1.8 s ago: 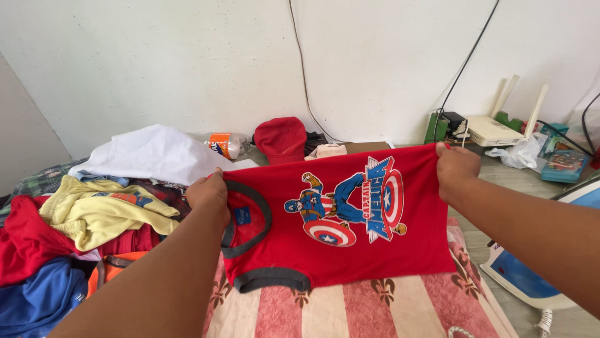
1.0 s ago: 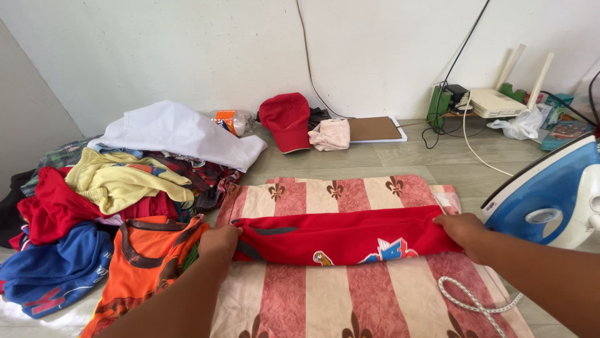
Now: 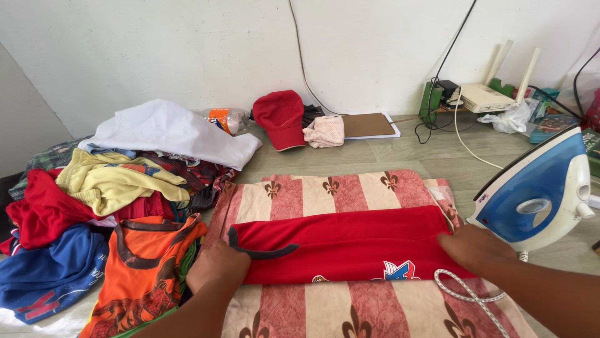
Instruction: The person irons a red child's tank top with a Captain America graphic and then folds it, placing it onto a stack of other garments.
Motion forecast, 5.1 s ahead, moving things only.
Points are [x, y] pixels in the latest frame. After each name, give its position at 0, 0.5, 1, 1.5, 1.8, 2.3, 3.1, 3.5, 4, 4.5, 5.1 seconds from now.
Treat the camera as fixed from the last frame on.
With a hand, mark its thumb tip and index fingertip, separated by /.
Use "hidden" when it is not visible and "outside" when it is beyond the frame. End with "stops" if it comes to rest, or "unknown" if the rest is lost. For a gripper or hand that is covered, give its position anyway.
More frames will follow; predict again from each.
red Captain America tank top: [342, 247] [344, 244] [349, 244] [351, 252] [348, 248] [351, 247] [347, 231] stops
left hand: [233, 255]/[224, 248] [269, 231]/[258, 230] [266, 211]/[265, 217] [274, 247]/[263, 239] [273, 232]/[265, 228] [270, 242]/[260, 232] [262, 197]/[258, 189] [285, 208]/[279, 202] [268, 205]/[263, 195] [263, 202]/[261, 196] [263, 200]/[259, 196]
right hand: [445, 239]/[458, 251] [411, 224]/[416, 216] [405, 211]/[415, 219] [413, 233]/[414, 233] [409, 222]/[409, 223] [402, 210]/[399, 209] [390, 190]/[392, 175] [406, 196]/[408, 184] [412, 191]/[412, 186] [407, 197]/[411, 195] [400, 187]/[406, 172]

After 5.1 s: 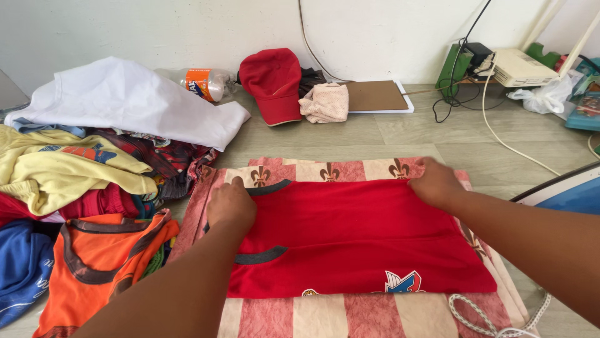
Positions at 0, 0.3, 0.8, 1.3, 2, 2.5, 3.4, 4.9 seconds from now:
red Captain America tank top: [349, 238] [348, 241] [347, 239] [343, 250] [342, 254] [332, 257] [329, 251] [338, 251]
left hand: [242, 199]/[238, 192] [238, 199]/[238, 196] [232, 186]/[225, 193] [222, 213]/[219, 203] [213, 236]/[201, 234] [295, 226]/[287, 230] [308, 222]/[305, 217] [318, 226]/[295, 199]
right hand: [412, 185]/[422, 166] [415, 193]/[419, 193] [427, 185]/[432, 184] [438, 205]/[441, 204] [453, 225]/[456, 225] [370, 241]/[371, 229] [362, 240]/[366, 218] [366, 224]/[368, 199]

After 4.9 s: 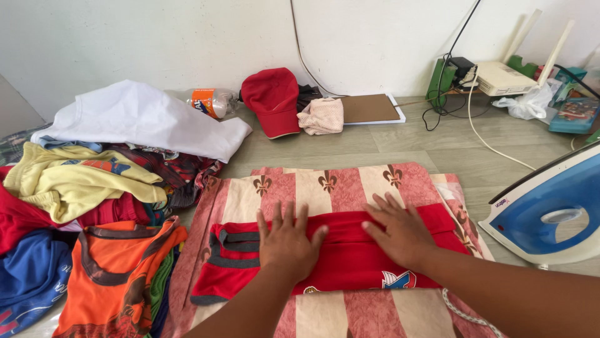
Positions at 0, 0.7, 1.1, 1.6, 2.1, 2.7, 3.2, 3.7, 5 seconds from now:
red Captain America tank top: [339, 252] [337, 256] [338, 257] [338, 258] [329, 259] [332, 259] [336, 259] [338, 260] [371, 254]
left hand: [320, 227]/[298, 205] [260, 245]/[244, 219] [309, 250]/[292, 221] [318, 254]/[303, 227] [276, 245]/[266, 224] [250, 238]/[223, 223] [237, 237]/[213, 245] [234, 238]/[217, 242] [312, 203]/[305, 200]
right hand: [364, 225]/[366, 203] [401, 240]/[406, 212] [394, 240]/[399, 216] [380, 247]/[380, 224] [381, 250]/[385, 222] [394, 236]/[409, 211] [346, 264]/[350, 226] [346, 265]/[350, 229] [364, 217]/[350, 216]

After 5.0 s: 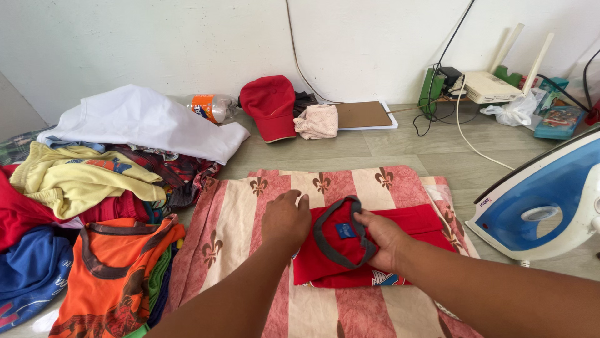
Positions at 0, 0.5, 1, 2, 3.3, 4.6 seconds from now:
red Captain America tank top: [361, 246] [372, 242] [379, 246] [315, 239] [317, 263] [319, 248]
left hand: [305, 197]/[299, 195] [343, 215]/[327, 194] [350, 218]/[337, 210] [268, 234]/[265, 232] [290, 225]/[269, 239] [293, 208]/[283, 214]
right hand: [355, 212]/[341, 211] [403, 206]/[393, 200] [425, 212]/[418, 214] [371, 215]/[383, 208] [339, 216]/[354, 241] [341, 208]/[347, 221]

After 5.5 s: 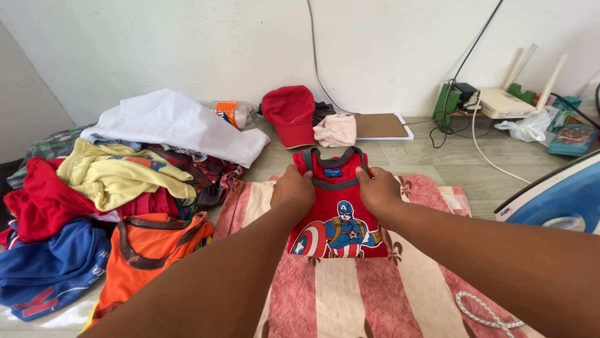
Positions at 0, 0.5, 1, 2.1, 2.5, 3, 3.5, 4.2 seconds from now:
red Captain America tank top: [335, 207] [311, 214] [265, 224] [180, 269] [184, 278] stops
left hand: [309, 172]/[297, 177] [283, 179]/[269, 183] [231, 189]/[220, 194] [150, 229]/[138, 229] [168, 232]/[158, 215] [176, 242]/[158, 219] [175, 245]/[159, 222] [165, 228]/[149, 210]
right hand: [358, 168]/[361, 182] [332, 173]/[335, 189] [285, 181]/[289, 195] [211, 225]/[219, 232] [171, 266]/[176, 208] [172, 275]/[184, 228] [177, 276]/[187, 232] [177, 250]/[181, 207]

